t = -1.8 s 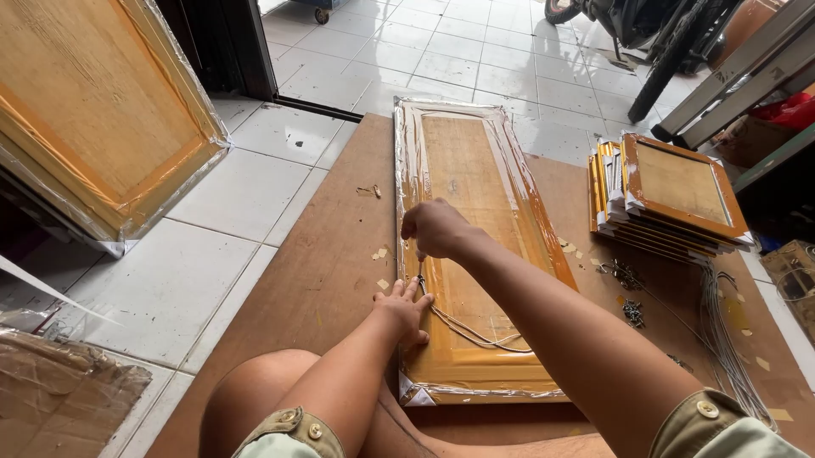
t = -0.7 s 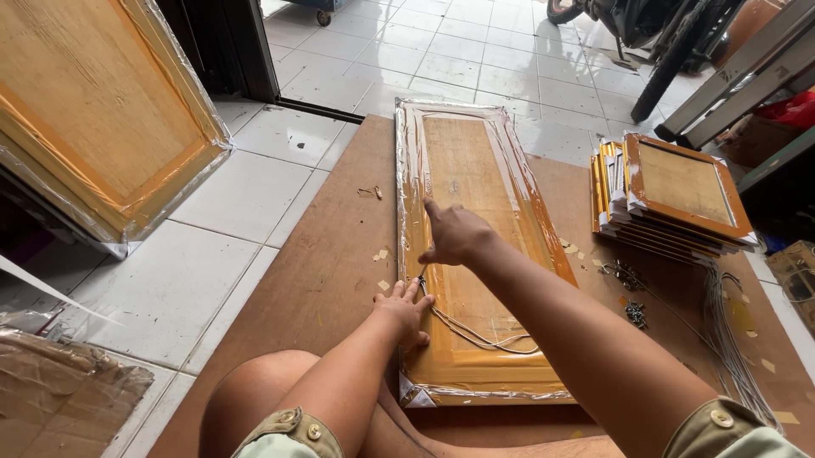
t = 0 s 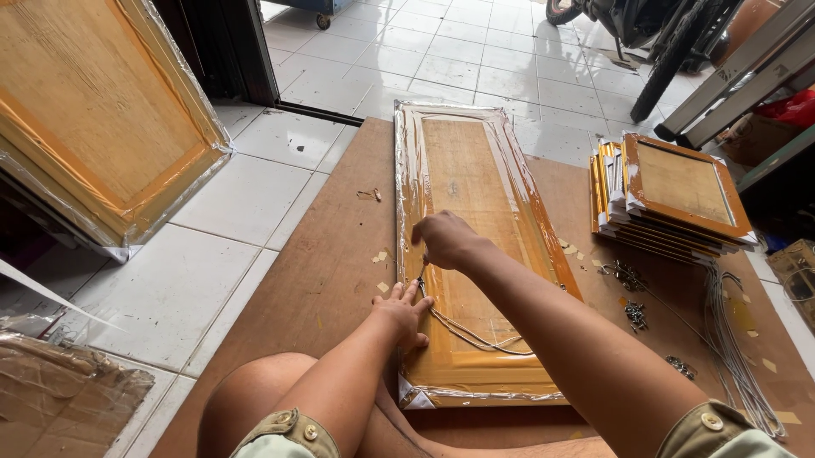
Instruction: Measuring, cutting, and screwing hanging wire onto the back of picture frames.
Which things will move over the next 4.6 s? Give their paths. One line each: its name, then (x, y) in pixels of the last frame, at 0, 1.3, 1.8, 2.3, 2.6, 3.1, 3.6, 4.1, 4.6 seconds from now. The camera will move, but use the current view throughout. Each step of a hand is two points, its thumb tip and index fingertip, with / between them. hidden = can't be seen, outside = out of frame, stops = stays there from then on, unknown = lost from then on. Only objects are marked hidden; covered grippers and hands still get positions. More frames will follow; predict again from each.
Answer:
right hand: (424, 254)/(414, 244) (424, 253)/(433, 247) (406, 273)/(412, 195) (420, 256)/(423, 248) (419, 264)/(406, 210) (420, 255)/(428, 247) (398, 238)/(432, 228) (423, 254)/(416, 248) (428, 254)/(441, 243)

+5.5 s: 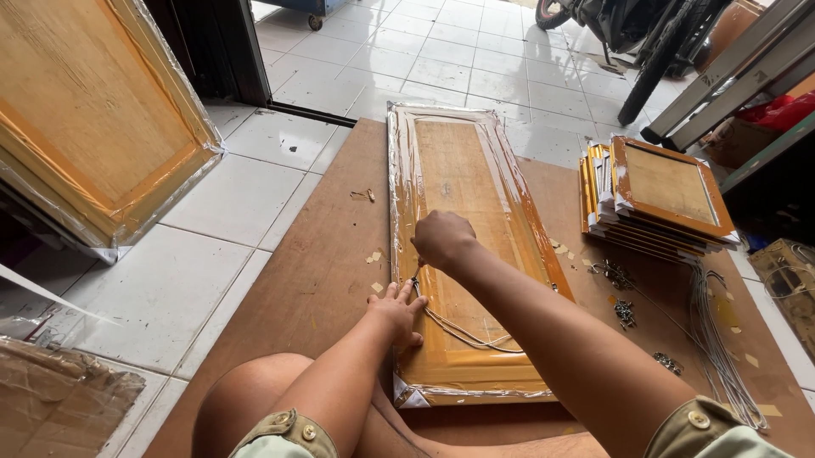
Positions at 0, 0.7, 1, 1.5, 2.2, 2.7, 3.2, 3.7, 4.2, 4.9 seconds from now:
red-handled screwdriver: (420, 263) (425, 263) (424, 262) (417, 272) (419, 269) (439, 254) (403, 257) (402, 260) (401, 254) (505, 276)
left hand: (421, 340)/(423, 300) (422, 341)/(423, 300) (424, 341)/(424, 301) (424, 340)/(425, 299) (425, 340)/(425, 300) (424, 342)/(424, 300) (413, 334)/(422, 301) (409, 322)/(422, 300) (410, 319)/(423, 299) (430, 349)/(430, 297)
right hand: (418, 261)/(427, 249) (409, 235)/(434, 227) (423, 255)/(431, 248) (398, 269)/(406, 201) (422, 265)/(421, 256) (443, 269)/(463, 263) (408, 273)/(420, 278) (412, 281)/(419, 279) (407, 276)/(421, 272) (503, 300)/(509, 306)

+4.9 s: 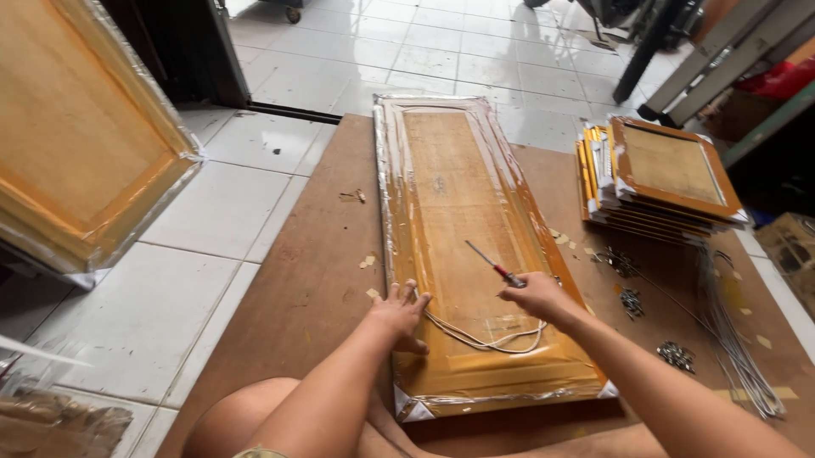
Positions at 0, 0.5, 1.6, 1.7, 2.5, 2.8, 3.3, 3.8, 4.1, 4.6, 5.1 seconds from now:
red-handled screwdriver: (503, 272) (666, 314) (667, 293) (667, 295) (588, 322) (576, 326) (547, 343) (553, 334) (594, 326) (615, 321) (557, 328)
white hanging cord: (485, 345) (485, 345) (485, 345) (475, 350) (539, 344) (521, 370) (510, 371) (515, 374) (513, 335) (502, 323) (517, 349)
left hand: (429, 354)/(427, 299) (434, 348)/(428, 293) (434, 349)/(432, 286) (422, 312)/(423, 297) (553, 333)/(550, 319) (542, 348)/(525, 333) (521, 362)/(511, 339) (521, 362)/(518, 348) (482, 344)/(485, 336) (431, 315)/(428, 308) (526, 359)/(539, 351)
right hand: (502, 298)/(509, 303) (657, 333)/(660, 341) (664, 308)/(659, 312) (664, 309)/(662, 318) (588, 340)/(591, 353) (555, 341)/(540, 338) (519, 365)/(517, 345) (539, 361)/(538, 351) (572, 341)/(572, 339) (587, 335)/(588, 335) (543, 355)/(540, 346)

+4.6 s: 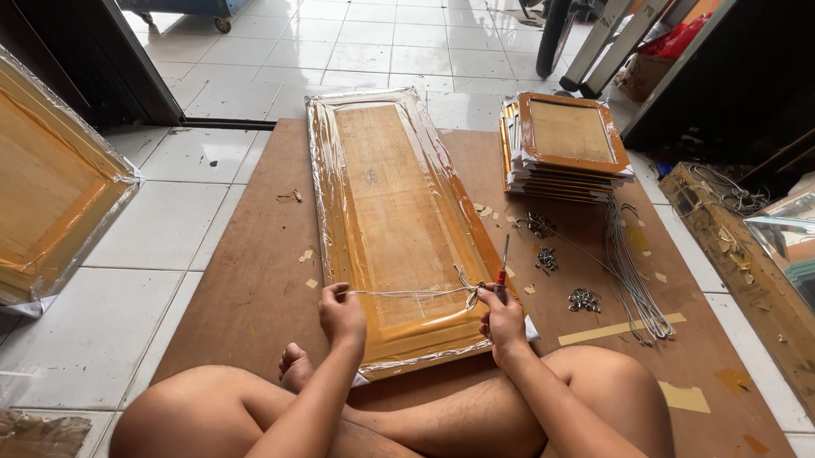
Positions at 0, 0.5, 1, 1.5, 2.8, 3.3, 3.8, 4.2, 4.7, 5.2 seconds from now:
red-handled screwdriver: (502, 275) (450, 288) (465, 288) (445, 292) (438, 289) (439, 288) (432, 293) (435, 289) stops
white hanging cord: (422, 293) (433, 312) (430, 320) (427, 313) (422, 314) stops
left hand: (349, 294)/(347, 288) (427, 318)/(436, 310) (395, 318)/(397, 305) (415, 312)/(417, 305) (423, 312)/(415, 299) (420, 315)/(421, 307) (420, 317)/(416, 302) (421, 317)/(420, 295) (416, 315)/(413, 291) (423, 315)/(427, 288)
right hand: (479, 290)/(483, 291) (438, 312)/(438, 305) (465, 308)/(465, 299) (438, 317)/(440, 312) (429, 309)/(432, 313) (428, 309)/(431, 310) (426, 313)/(428, 317) (429, 306)/(432, 317) stops

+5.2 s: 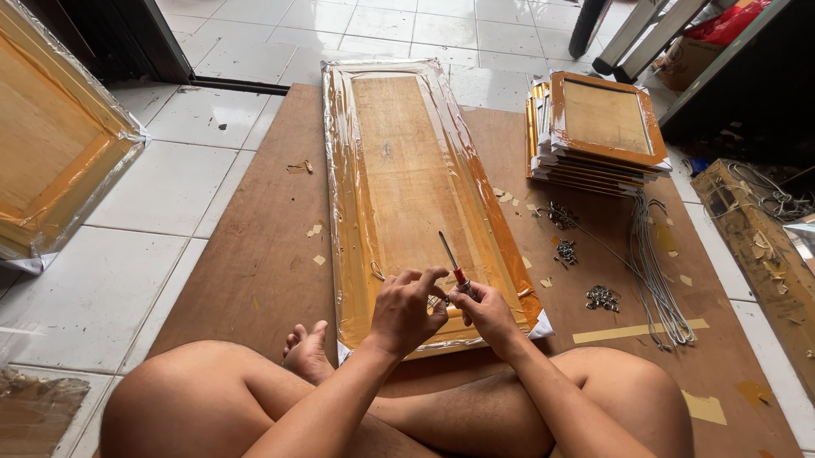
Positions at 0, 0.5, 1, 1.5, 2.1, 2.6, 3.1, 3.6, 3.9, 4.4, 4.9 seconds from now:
left hand: (439, 305)/(447, 278) (442, 311)/(444, 280) (444, 305)/(439, 277) (442, 308)/(440, 280) (443, 312)/(447, 284) (442, 308)/(449, 289) (425, 295)/(425, 280) (434, 303)/(435, 283) (423, 289)/(428, 279) (437, 294)/(439, 293) (434, 293)/(436, 294)
right hand: (447, 294)/(452, 304) (447, 293)/(451, 303) (451, 294)/(451, 303) (449, 293)/(448, 301) (458, 290)/(456, 295) (455, 292)/(451, 296) (460, 289)/(458, 292) (458, 287)/(459, 286) (455, 289)/(453, 283) (442, 300)/(440, 284) (457, 288)/(455, 276)

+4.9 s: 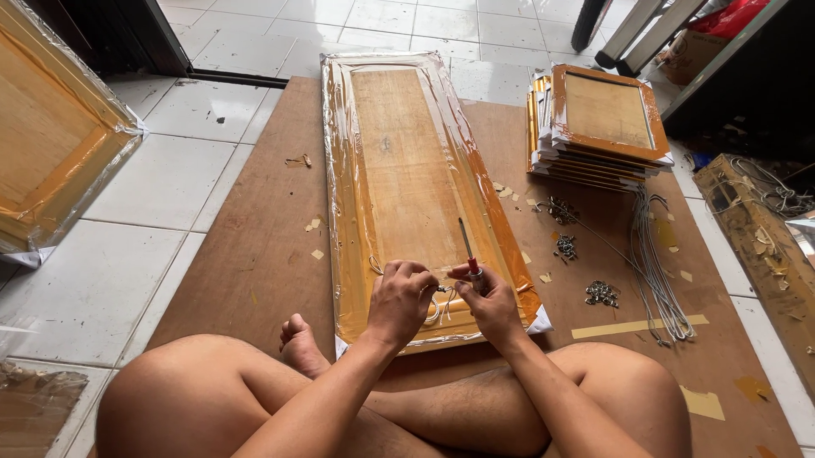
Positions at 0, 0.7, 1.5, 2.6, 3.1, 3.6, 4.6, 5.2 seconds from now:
red-handled screwdriver: (472, 263) (460, 271) (467, 268) (459, 274) (459, 274) (462, 270) stops
right hand: (457, 283)/(454, 271) (445, 297)/(448, 287) (448, 292)/(455, 287) (440, 300)/(447, 294) (439, 298)/(446, 285) (449, 289)/(453, 289) stops

